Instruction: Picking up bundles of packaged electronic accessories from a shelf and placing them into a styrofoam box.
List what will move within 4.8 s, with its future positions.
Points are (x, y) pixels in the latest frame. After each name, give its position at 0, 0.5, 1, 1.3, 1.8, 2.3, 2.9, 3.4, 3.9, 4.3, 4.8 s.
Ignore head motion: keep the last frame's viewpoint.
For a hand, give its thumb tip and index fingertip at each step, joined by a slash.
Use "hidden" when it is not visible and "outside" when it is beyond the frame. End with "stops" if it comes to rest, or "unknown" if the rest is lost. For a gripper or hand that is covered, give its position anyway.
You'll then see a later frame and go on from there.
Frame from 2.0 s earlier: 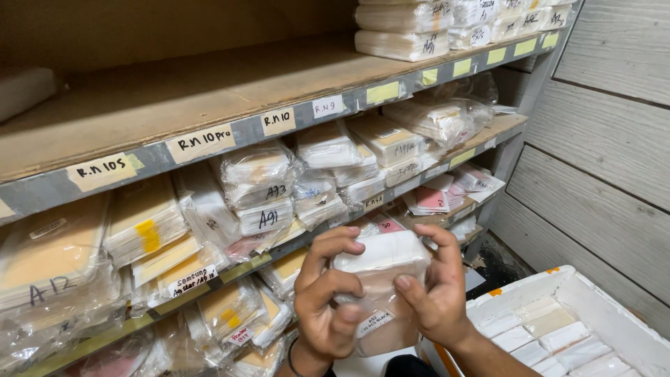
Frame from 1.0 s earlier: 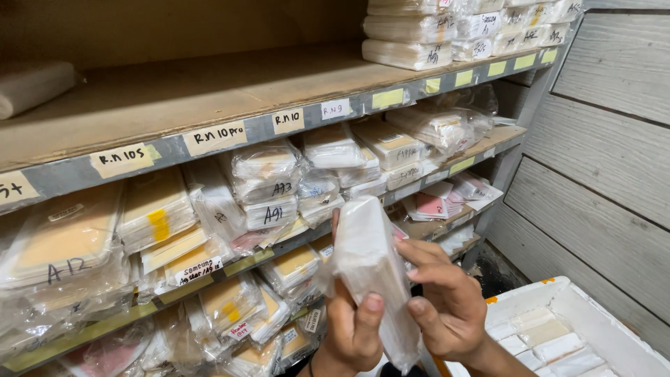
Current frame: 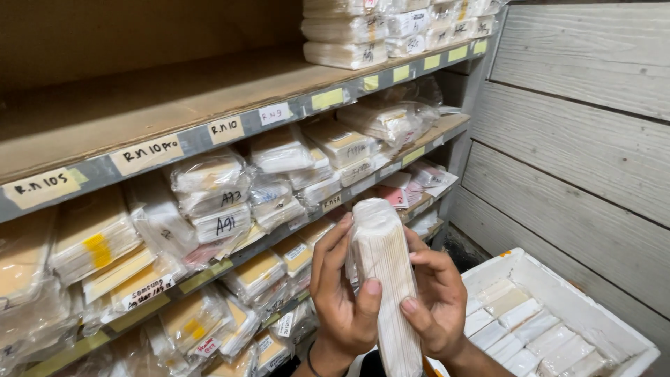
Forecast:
plastic-wrapped bundle of white and beige packets: (387, 285) (424, 288) (478, 308) (511, 339) outside outside outside outside outside outside outside
left hand: (373, 281)/(359, 228) (439, 307)/(402, 220) (484, 309)/(463, 249) (520, 331)/(503, 284) (529, 365)/(522, 335) (545, 373)/(539, 344) outside/(540, 371) outside outside outside outside
right hand: (406, 307)/(406, 263) (440, 296)/(443, 256) (489, 314)/(494, 286) (523, 342)/(525, 322) outside/(536, 366) outside/(559, 375) outside outside outside outside outside

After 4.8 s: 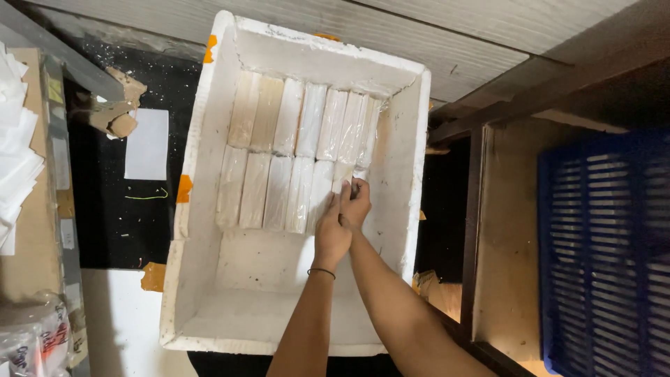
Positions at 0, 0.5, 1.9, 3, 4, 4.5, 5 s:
plastic-wrapped bundle of white and beige packets: (342, 188) (343, 194) (330, 319) hidden hidden hidden hidden
left hand: (342, 217)/(337, 192) (316, 236)/(315, 217) outside unknown
right hand: (346, 183)/(353, 181) (355, 190)/(361, 189) (325, 277)/(323, 240) unknown

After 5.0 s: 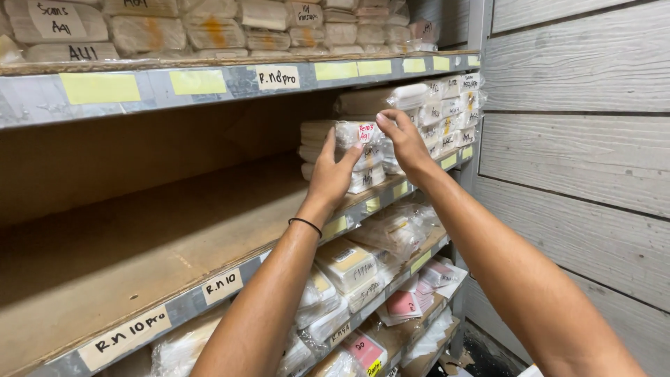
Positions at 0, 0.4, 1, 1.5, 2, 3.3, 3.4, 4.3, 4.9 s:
wrapped yellow packet bundle with red-lettered label: (343, 134) (345, 146) (337, 171) (334, 251) outside outside outside outside outside
left hand: (360, 147)/(333, 131) (348, 148)/(332, 142) (339, 190)/(313, 177) (310, 303)/(303, 269) outside outside outside outside outside
right hand: (378, 117)/(380, 114) (378, 118)/(378, 118) (363, 170)/(366, 155) (368, 285)/(377, 234) outside/(395, 361) outside outside outside outside

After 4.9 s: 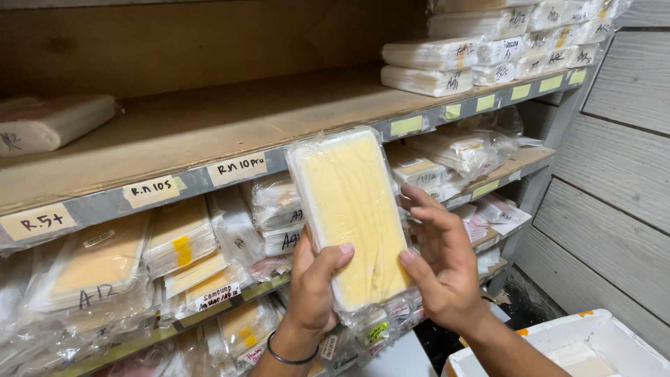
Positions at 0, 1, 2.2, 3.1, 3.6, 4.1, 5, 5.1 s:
wrapped yellow packet bundle with red-lettered label: (354, 222) (381, 221) (403, 236) (476, 306) outside outside outside outside
left hand: (345, 256)/(343, 211) (352, 248)/(338, 206) (399, 285)/(373, 217) (464, 337)/(450, 278) outside/(559, 357) outside outside outside
right hand: (403, 259)/(409, 216) (437, 248)/(431, 194) (416, 266)/(417, 220) (488, 333)/(489, 295) outside outside outside outside

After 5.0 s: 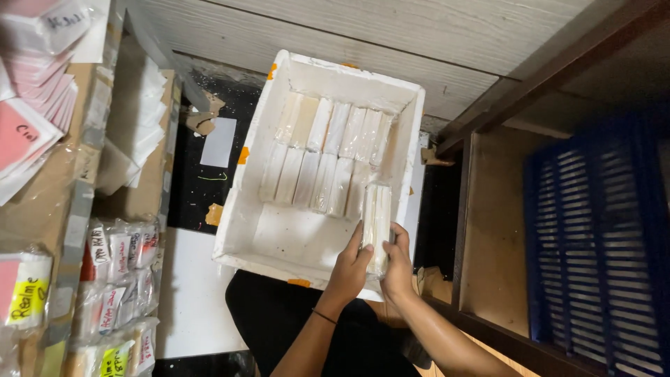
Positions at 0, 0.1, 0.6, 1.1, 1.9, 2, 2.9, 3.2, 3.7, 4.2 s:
wrapped yellow packet bundle with red-lettered label: (377, 225) (377, 223) (376, 204) (377, 195) (370, 189) (370, 190) (354, 199) (354, 199) (354, 199) hidden
left hand: (370, 249)/(363, 222) (372, 243)/(366, 221) (376, 224)/(368, 205) (377, 222)/(369, 202) (358, 221)/(363, 201) (359, 222)/(362, 200) (294, 220)/(290, 201) (199, 246)/(186, 218) outside unknown
right hand: (384, 245)/(388, 224) (383, 244)/(388, 221) (374, 223)/(382, 209) (373, 212)/(387, 202) (369, 200)/(379, 197) (369, 201)/(378, 197) (297, 232)/(297, 218) (223, 244)/(221, 224) (16, 371)/outside unknown

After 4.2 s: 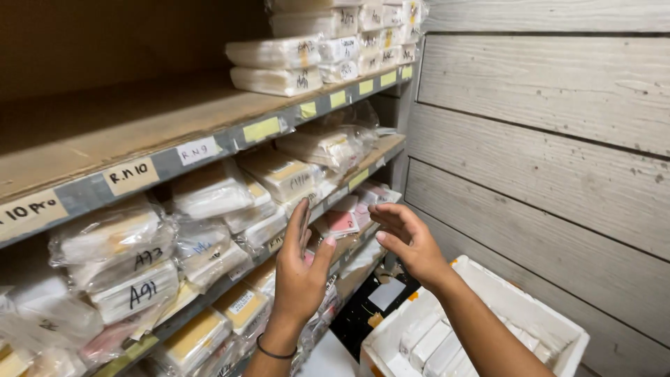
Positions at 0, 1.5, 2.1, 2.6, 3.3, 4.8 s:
wrapped peach packet bundle marked A92: (274, 52) (261, 15) (273, 17) (293, 81) (267, 248) (194, 344)
left hand: (331, 244)/(307, 202) (288, 33)/(261, 25) (261, 19)/(246, 34) (291, 111)/(272, 105) (250, 319)/(234, 289) outside/(177, 291)
right hand: (380, 238)/(376, 210) (303, 26)/(315, 3) outside (320, 101)/(330, 93) (305, 300)/(317, 252) outside/(243, 290)

